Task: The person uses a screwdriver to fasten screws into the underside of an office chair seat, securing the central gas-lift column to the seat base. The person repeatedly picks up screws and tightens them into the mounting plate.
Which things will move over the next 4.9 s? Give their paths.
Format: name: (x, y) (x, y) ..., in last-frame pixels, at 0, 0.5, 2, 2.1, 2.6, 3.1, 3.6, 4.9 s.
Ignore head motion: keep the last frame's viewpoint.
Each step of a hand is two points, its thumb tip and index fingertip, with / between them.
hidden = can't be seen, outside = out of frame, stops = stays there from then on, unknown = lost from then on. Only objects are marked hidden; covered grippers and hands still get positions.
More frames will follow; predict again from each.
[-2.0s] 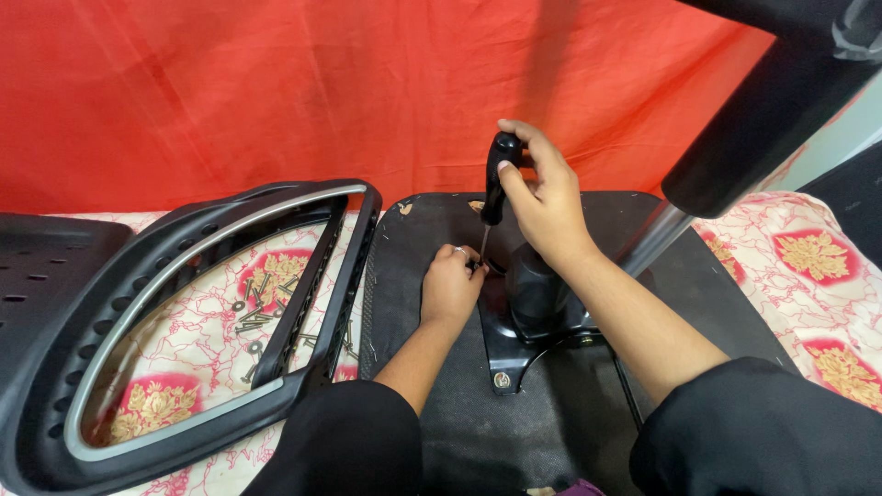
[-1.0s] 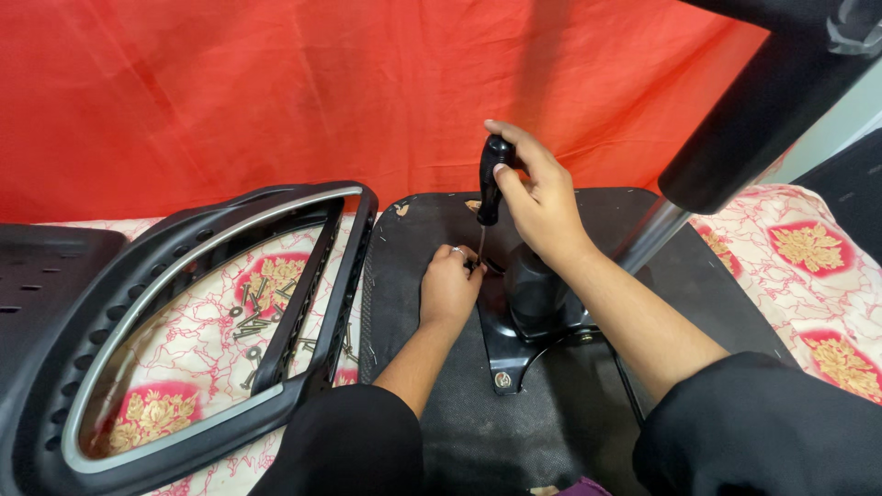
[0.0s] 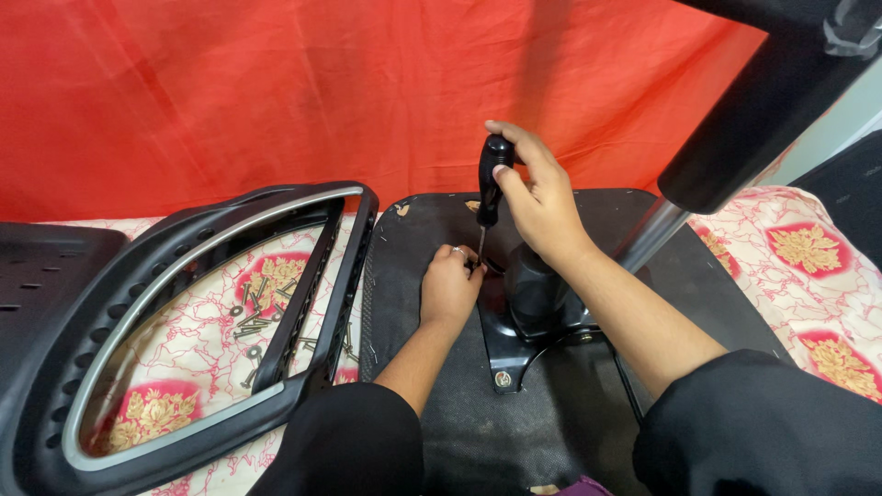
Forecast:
right hand: (496, 168)/(489, 123) (491, 173)/(491, 129) (483, 168)/(490, 126) (487, 164)/(500, 122) (497, 163)/(505, 114) (489, 165)/(504, 122) (491, 161)/(526, 129) (488, 162)/(520, 132)

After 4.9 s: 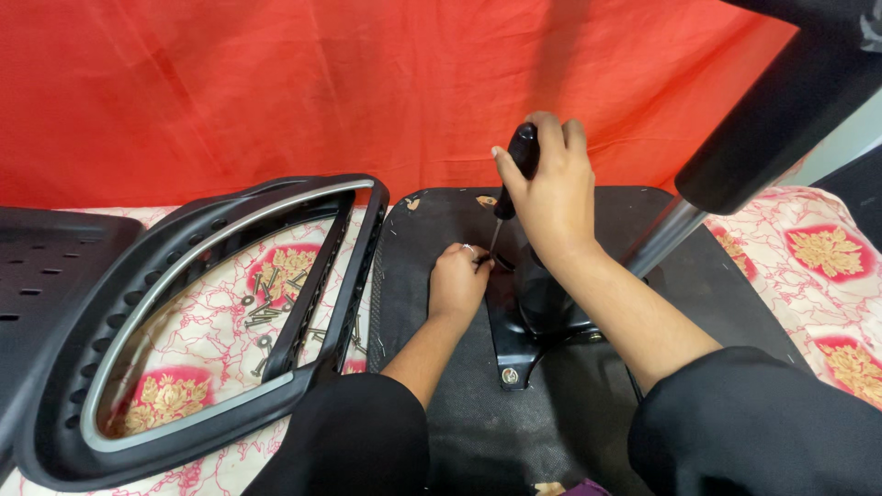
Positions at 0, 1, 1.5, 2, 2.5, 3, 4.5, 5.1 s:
black-handled screwdriver: (511, 190) (510, 192) (512, 198) (512, 198) (502, 194) (506, 193) (491, 218) (488, 219)
left hand: (489, 263)/(486, 255) (487, 263)/(483, 253) (475, 259)/(483, 255) (479, 261)/(484, 255) (487, 262)/(482, 257) (487, 262)/(483, 256) (287, 294)/(286, 292) (288, 285)/(290, 286)
right hand: (500, 155)/(533, 124) (502, 157)/(525, 118) (503, 163)/(519, 125) (498, 153)/(541, 123) (500, 156)/(517, 122) (496, 149)/(536, 128) (514, 180)/(534, 156) (510, 180)/(531, 156)

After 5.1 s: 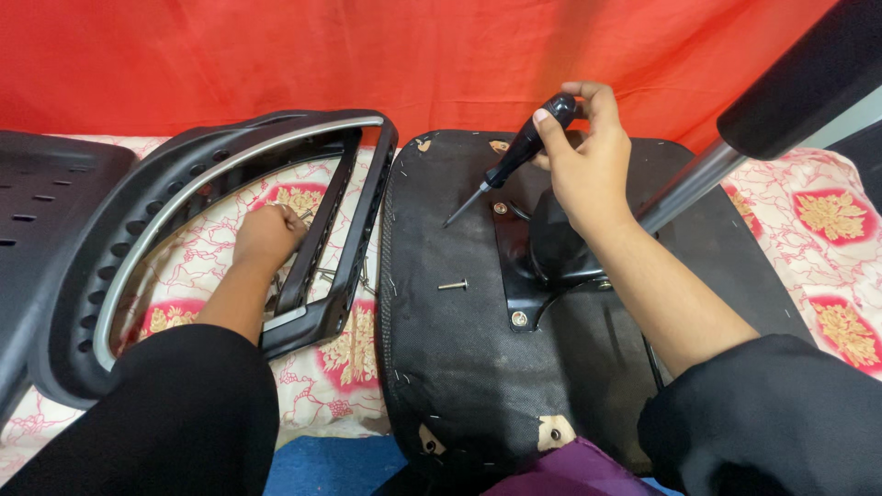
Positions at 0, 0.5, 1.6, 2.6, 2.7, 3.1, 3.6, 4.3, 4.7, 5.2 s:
black-handled screwdriver: (513, 157) (513, 155) (521, 166) (676, 285) (680, 296) (710, 309) (739, 334) (767, 380) (771, 375) (800, 320)
silver screw: hidden hidden (281, 196) (566, 229) (579, 226) (607, 237) (654, 269) (715, 318) (691, 309) (687, 304)
small metal washer: hidden hidden hidden (574, 235) (589, 238) (634, 246) (661, 269) (704, 310) (692, 313) (683, 307)
left hand: (293, 226)/(294, 227) (290, 242)/(295, 231) (291, 201)/(280, 200) (569, 240)/(572, 208) (584, 236)/(584, 203) (625, 242)/(616, 221) (660, 274)/(659, 248) (718, 320)/(718, 302) (703, 313)/(699, 296) (686, 300)/(687, 290)
right hand: (541, 114)/(564, 90) (540, 114)/(562, 88) (539, 112)/(558, 88) (601, 217)/(602, 192) (602, 227)/(606, 204) (642, 234)/(650, 210) (675, 258)/(685, 236) (698, 305)/(701, 284) (711, 300)/(711, 283) (787, 242)/(808, 234)

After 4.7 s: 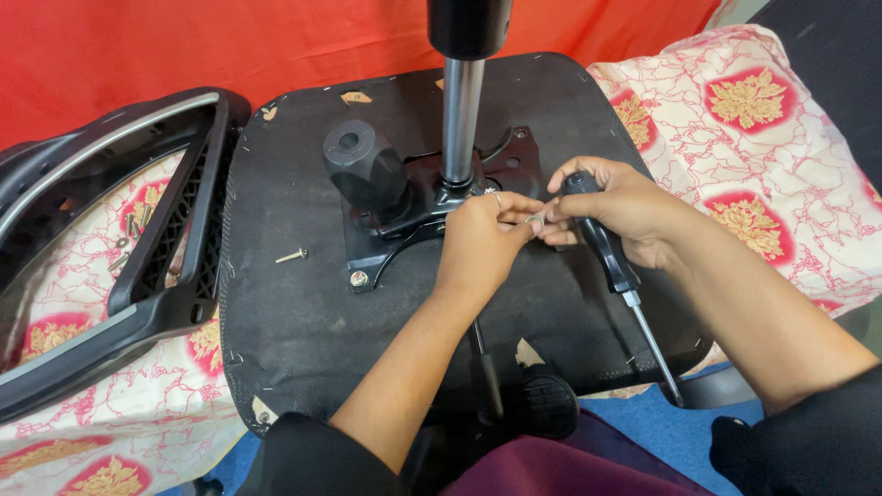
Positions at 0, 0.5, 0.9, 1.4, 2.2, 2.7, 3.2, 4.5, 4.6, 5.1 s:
black-handled screwdriver: (619, 273) (653, 211) (661, 198) (670, 162) (671, 149) (663, 152) (654, 155) (630, 158) stops
silver screw: (535, 220) (555, 216) (567, 226) stops
small metal washer: (536, 225) (552, 220) (563, 230) (565, 233) hidden hidden hidden hidden hidden hidden
left hand: (538, 223)/(538, 206) (552, 212)/(556, 202) (563, 219)/(566, 216) (563, 220)/(567, 219) (573, 238)/(574, 222) (571, 239)/(570, 220) (571, 238)/(569, 227) stops
right hand: (556, 208)/(558, 190) (629, 129)/(648, 117) (653, 107)/(680, 93) (706, 64)/(744, 60) (728, 46)/(766, 53) (715, 47)/(747, 59) (690, 65)/(723, 76) (659, 125)/(681, 72) (671, 136)/(683, 67) (645, 146)/(682, 82)

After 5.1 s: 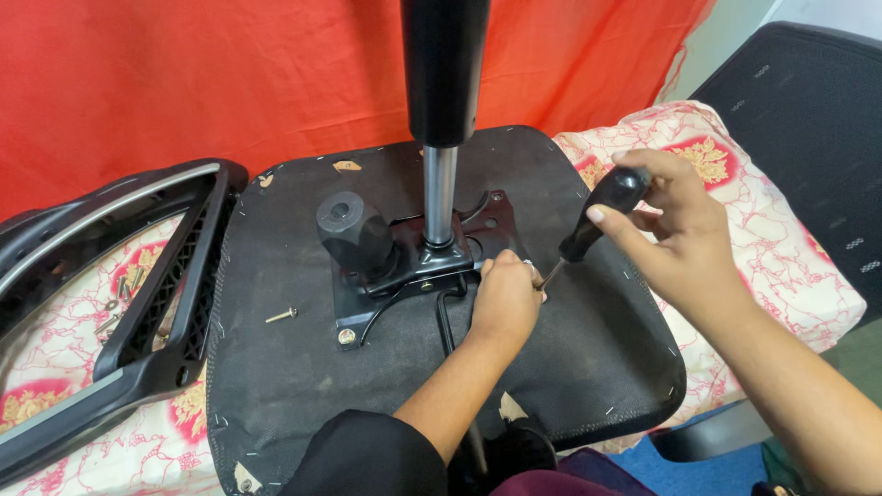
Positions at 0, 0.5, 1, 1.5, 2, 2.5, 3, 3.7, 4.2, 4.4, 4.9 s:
black-handled screwdriver: (588, 230) (558, 239) (570, 235) (566, 241) (582, 232) (552, 240) (552, 235) (555, 229) (569, 230) stops
right hand: (597, 216)/(621, 163) (578, 219)/(565, 178) (582, 210)/(583, 165) (565, 219)/(578, 175) (597, 212)/(615, 159) (556, 231)/(563, 188) (561, 218)/(556, 164) (562, 221)/(561, 168) (594, 205)/(590, 157) (577, 201)/(590, 165) (595, 212)/(590, 162)

